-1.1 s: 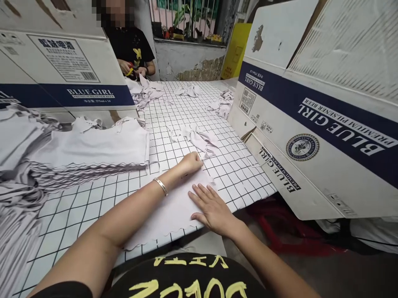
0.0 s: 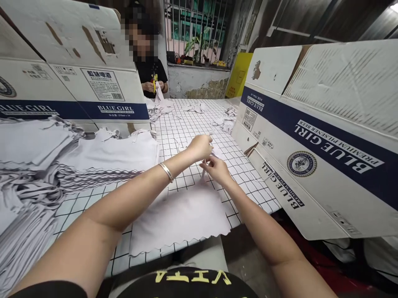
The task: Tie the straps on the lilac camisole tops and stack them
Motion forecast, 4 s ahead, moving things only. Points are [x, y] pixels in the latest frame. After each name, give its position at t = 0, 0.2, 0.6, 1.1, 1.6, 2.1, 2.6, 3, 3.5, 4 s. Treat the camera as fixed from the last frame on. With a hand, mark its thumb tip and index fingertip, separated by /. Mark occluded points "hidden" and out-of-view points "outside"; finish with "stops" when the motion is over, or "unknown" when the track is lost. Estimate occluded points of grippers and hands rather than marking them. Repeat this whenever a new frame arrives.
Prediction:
left hand: [212, 150]/[212, 148] [193, 171]/[192, 166] [203, 168]/[205, 173] [208, 170]/[210, 175] [200, 205]/[195, 197] [202, 202]/[198, 203] [201, 203]/[197, 204] stops
right hand: [201, 164]/[205, 164] [201, 166]/[202, 167] [208, 172]/[207, 169] [202, 183]/[204, 180] [205, 186]/[208, 184] [202, 196]/[203, 196] [202, 197]/[203, 197] [203, 197]/[203, 198] [202, 197]/[203, 198] [198, 199]/[200, 198]

